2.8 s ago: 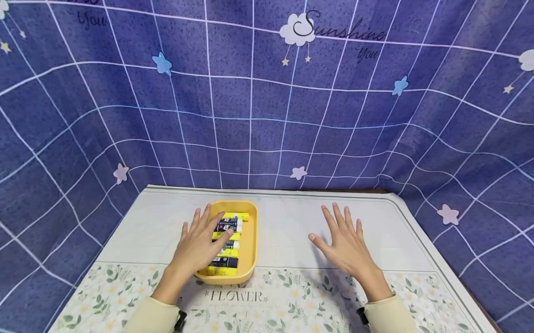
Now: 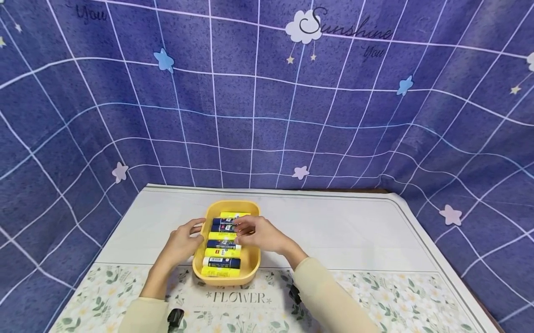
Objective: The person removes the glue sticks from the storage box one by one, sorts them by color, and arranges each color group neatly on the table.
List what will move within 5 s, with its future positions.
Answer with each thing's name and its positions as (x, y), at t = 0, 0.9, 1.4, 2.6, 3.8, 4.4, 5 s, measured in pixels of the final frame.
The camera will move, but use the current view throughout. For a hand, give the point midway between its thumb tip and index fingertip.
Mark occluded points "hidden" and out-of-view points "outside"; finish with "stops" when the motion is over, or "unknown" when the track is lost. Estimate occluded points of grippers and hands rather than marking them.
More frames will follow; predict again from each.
yellow glue stick: (223, 253) (223, 253) (220, 254) (226, 242) (280, 210) stops
right hand: (227, 232) (214, 248) (215, 254) (217, 241) (274, 207) (271, 212) (267, 202)

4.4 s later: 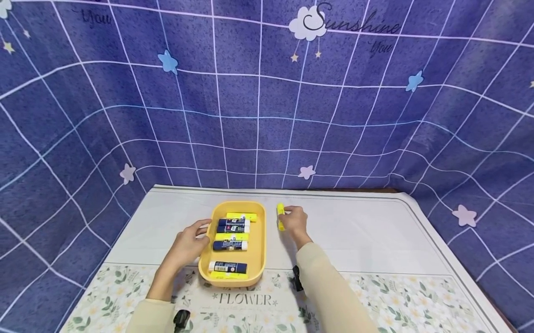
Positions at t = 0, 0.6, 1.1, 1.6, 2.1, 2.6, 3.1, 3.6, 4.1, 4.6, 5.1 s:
dark blue glue stick: (229, 245) (229, 245) (229, 245) (229, 245) (224, 246) (228, 249) (229, 238) (254, 220) (279, 237) (286, 256) (285, 257)
right hand: (277, 213) (273, 202) (237, 211) (219, 237) (220, 245) (221, 251) (221, 235) (246, 215) (273, 233) (282, 251) (281, 253)

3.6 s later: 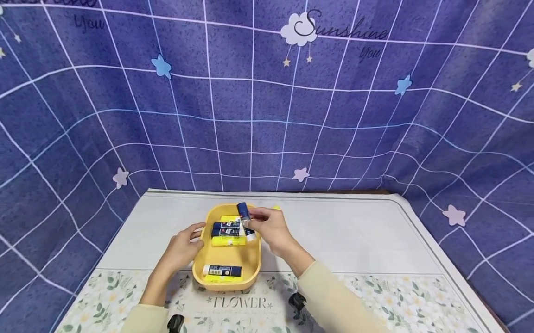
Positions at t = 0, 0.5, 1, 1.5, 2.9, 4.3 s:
dark blue glue stick: (246, 222) (272, 238) (280, 258) (279, 259) (281, 253) (281, 253)
dark blue glue stick: (223, 270) (223, 270) (223, 270) (223, 270) (223, 270) (226, 254)
right hand: (240, 217) (268, 235) (276, 253) (276, 255) (213, 258) (216, 253)

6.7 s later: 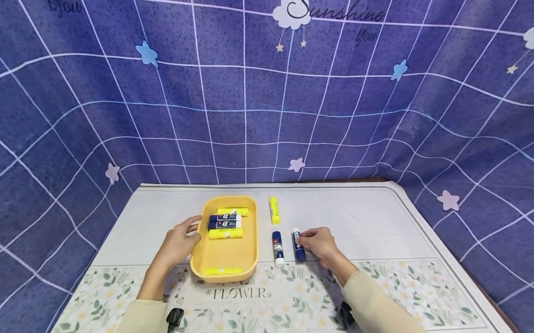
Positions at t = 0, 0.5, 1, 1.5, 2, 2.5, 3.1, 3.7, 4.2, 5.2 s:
yellow glue stick: (223, 271) (223, 271) (223, 271) (223, 271) (223, 271) (223, 271) (217, 272) (218, 262) (231, 226) (288, 201)
right hand: (293, 239) (294, 233) (280, 209) (248, 214) (219, 238) (209, 262) (211, 271) (208, 261) (221, 220) (283, 195)

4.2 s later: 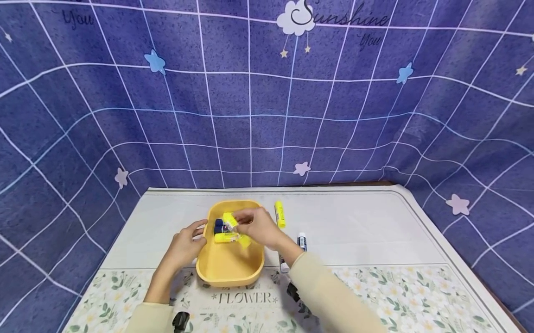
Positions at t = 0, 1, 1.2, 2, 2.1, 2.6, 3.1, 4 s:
yellow glue stick: (237, 229) (293, 204) (295, 210) stops
right hand: (227, 224) (288, 198) (291, 203) (293, 207) (292, 207) (288, 193) (253, 196) (219, 229)

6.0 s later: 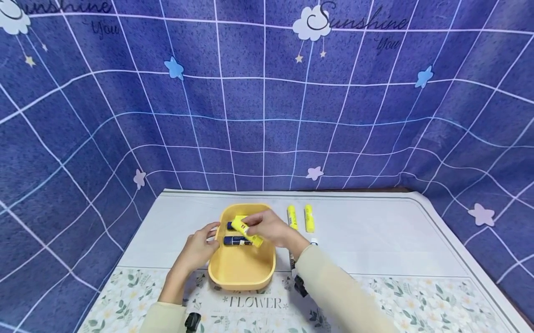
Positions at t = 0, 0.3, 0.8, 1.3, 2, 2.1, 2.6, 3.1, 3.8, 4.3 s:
yellow glue stick: (247, 232) (269, 215) (307, 206) (328, 213) (327, 219) stops
right hand: (239, 228) (260, 211) (300, 200) (323, 209) (322, 214) (323, 215) (324, 206) (298, 193) (250, 208) (235, 220)

